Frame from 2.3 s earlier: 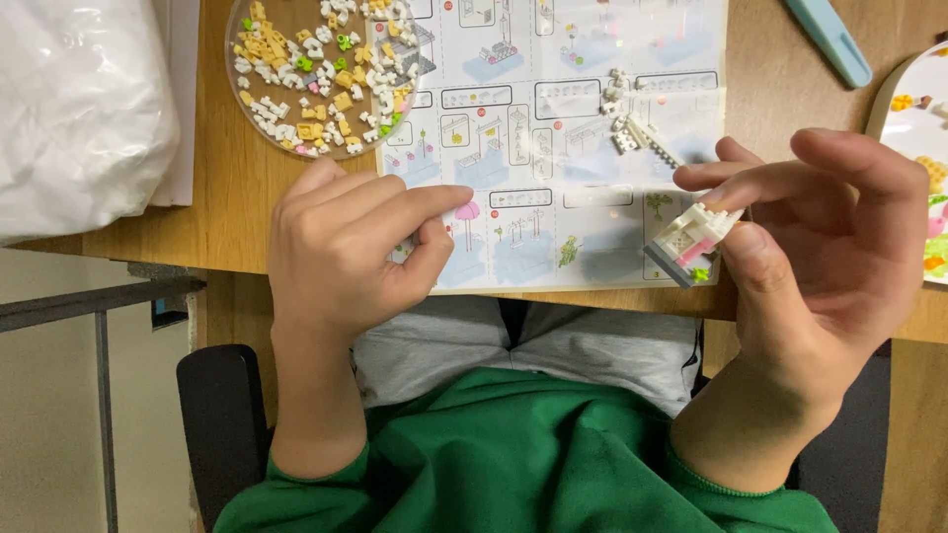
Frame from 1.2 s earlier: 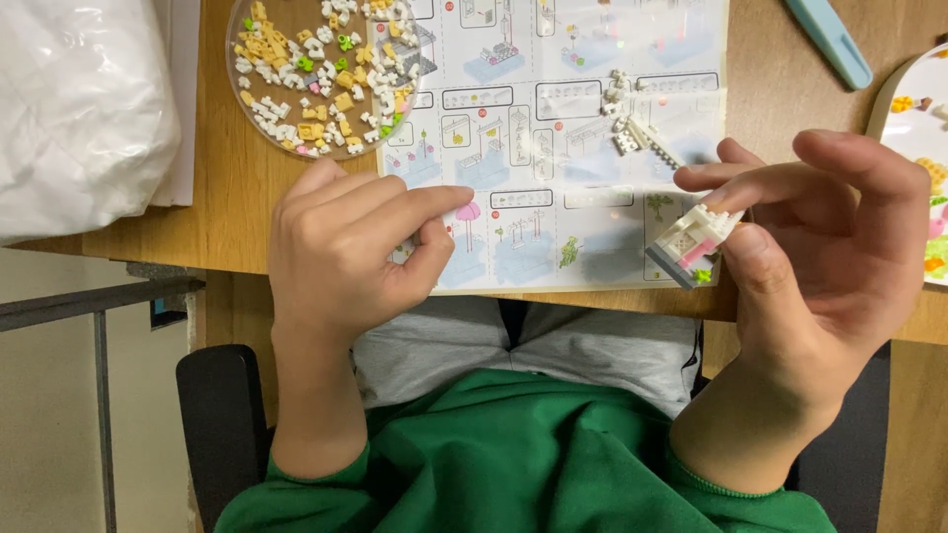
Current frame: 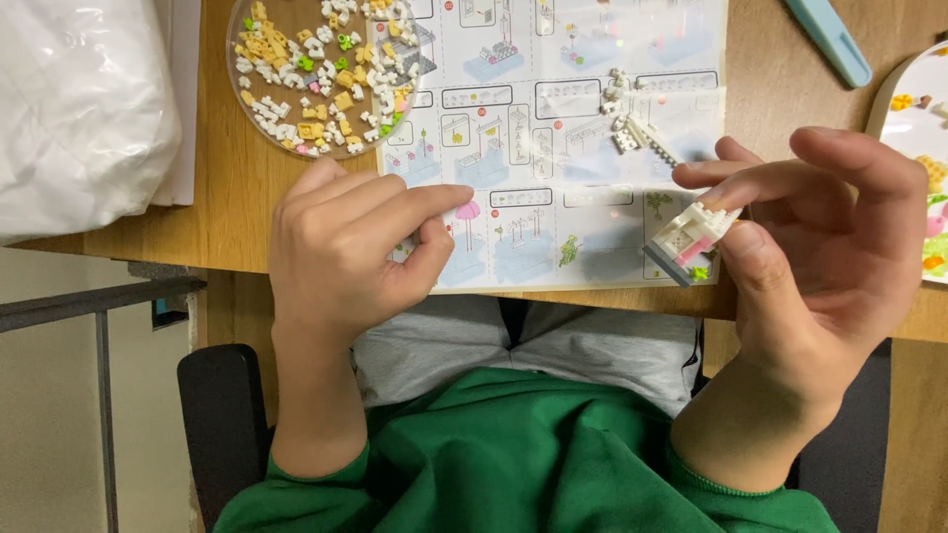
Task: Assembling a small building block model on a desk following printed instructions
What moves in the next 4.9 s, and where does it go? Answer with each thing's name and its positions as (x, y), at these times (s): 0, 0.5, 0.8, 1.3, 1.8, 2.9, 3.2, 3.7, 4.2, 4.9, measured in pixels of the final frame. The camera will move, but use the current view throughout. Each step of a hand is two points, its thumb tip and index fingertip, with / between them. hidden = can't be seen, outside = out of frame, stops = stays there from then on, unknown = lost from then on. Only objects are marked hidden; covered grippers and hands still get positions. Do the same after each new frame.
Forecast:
partly built white block model: (689, 240) (689, 241) (688, 241) (690, 241) (680, 236) (625, 214) stops
right hand: (736, 221)/(810, 153) (735, 223)/(810, 153) (735, 222)/(811, 152) (734, 223)/(813, 151) (723, 226)/(804, 149) (744, 175)/(747, 143) (716, 195)/(711, 178) (691, 212)/(689, 190) (686, 201)/(684, 192) (683, 195)/(686, 185)

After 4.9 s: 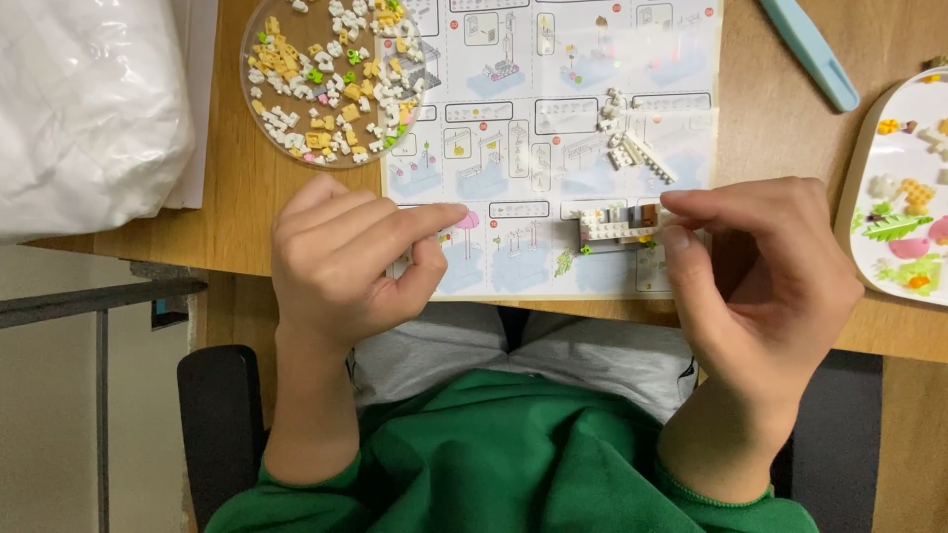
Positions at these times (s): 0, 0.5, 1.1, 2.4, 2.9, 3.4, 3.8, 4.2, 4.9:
partly built white block model: (618, 227) (618, 227) (618, 227) (618, 227) (618, 227) (514, 223) (504, 218) stops
long white studded strip: (649, 157) (649, 157) (649, 157) (649, 157) (649, 157) (647, 154) (679, 137) stops
small white rectangular plate: (619, 157) (619, 157) (619, 157) (619, 157) (619, 157) (619, 157) (645, 132) (644, 127) (652, 136)
short narrow white plate: (633, 151) (633, 151) (633, 151) (633, 151) (633, 151) (633, 151) (661, 126) (669, 130) (669, 130)
left hand: (411, 213)/(460, 215) (412, 213)/(458, 215) (411, 215)/(458, 216) (430, 219)/(465, 217) (613, 266)/(587, 202) (495, 233)/(488, 212) (481, 231)/(478, 206) (483, 229)/(480, 206) (481, 242)/(475, 212)
right hand: (673, 213)/(676, 203) (676, 212)/(675, 205) (676, 213)/(675, 204) (688, 220)/(709, 185) (673, 226)/(688, 190) (679, 218)/(670, 181) (653, 198)/(648, 149) (623, 199)/(616, 129) (777, 37)/outside

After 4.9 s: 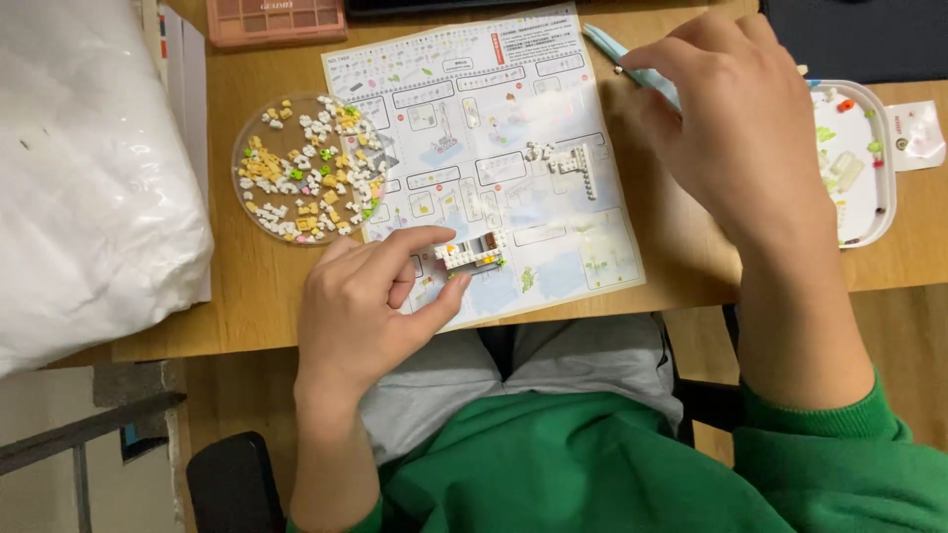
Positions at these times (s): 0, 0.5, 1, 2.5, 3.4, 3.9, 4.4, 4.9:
partly built white block model: (471, 253) (471, 250) (498, 252) (488, 249) stops
left hand: (457, 270)/(448, 247) (456, 265)/(450, 248) (491, 269)/(471, 242) (484, 255)/(467, 239) (482, 254)/(468, 238) (483, 261)/(466, 249) stops
right hand: (632, 86)/(631, 55) (597, 154)/(583, 143) (578, 168)/(582, 158) (603, 140)/(596, 138) (620, 134)/(608, 128) (616, 138)/(608, 130) stops

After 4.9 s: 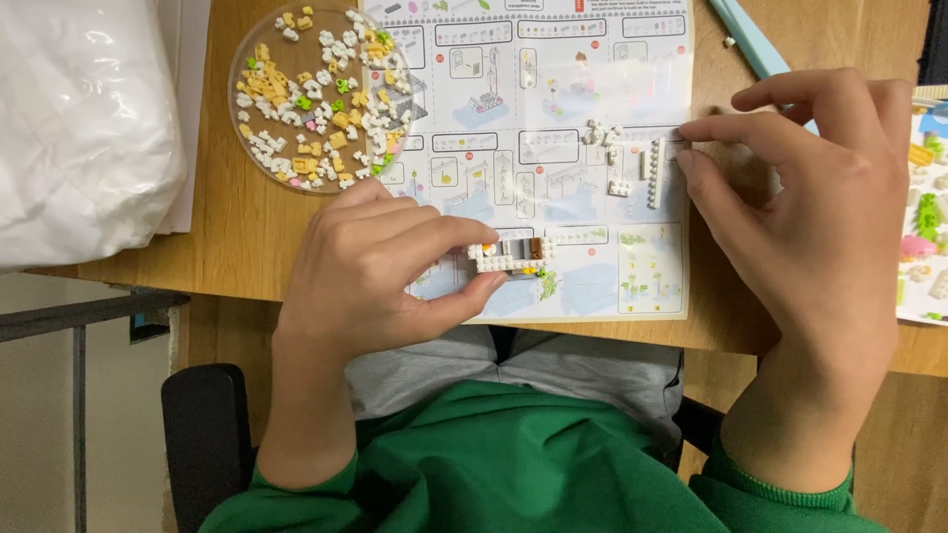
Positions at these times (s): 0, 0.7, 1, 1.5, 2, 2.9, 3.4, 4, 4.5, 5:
right hand: (692, 143)/(688, 129) (694, 141)/(689, 129) (693, 142)/(688, 131) (689, 142)/(689, 131) (691, 143)/(689, 131) (689, 145)/(688, 131) (688, 143)/(689, 130) (629, 188)/(633, 181) stops

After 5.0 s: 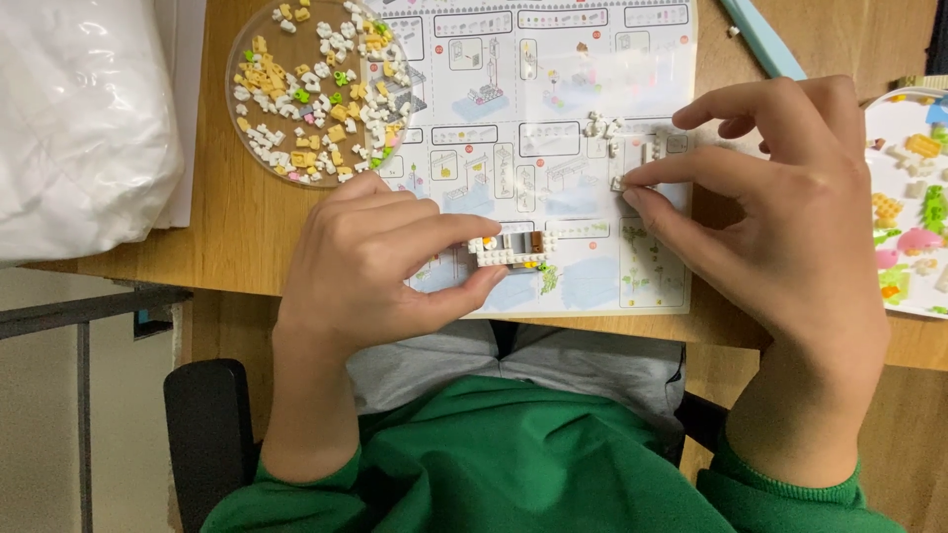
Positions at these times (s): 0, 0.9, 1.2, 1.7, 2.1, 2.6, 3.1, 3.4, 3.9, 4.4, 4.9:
small white rectangular plate: (619, 184) (619, 183) (619, 183) (618, 184) (619, 184) (620, 184) (620, 184) (620, 184) (619, 183) (623, 182) (478, 249)
left hand: (501, 260)/(488, 237) (502, 259)/(488, 235) (501, 259)/(488, 235) (502, 259)/(487, 235) (503, 259)/(488, 235) (503, 259)/(490, 236) (502, 258)/(490, 237) (504, 257)/(490, 237) (504, 259)/(489, 234) (486, 262)/(464, 240) (472, 251)/(465, 246)
right hand: (632, 183)/(634, 176) (633, 183)/(634, 176) (634, 183)/(633, 176) (634, 185)/(634, 175) (635, 183)/(634, 177) (634, 184)/(634, 176) (634, 185)/(635, 176) (631, 184)/(634, 177) (633, 184)/(635, 176) (633, 186)/(638, 175) (492, 272)/(485, 232)

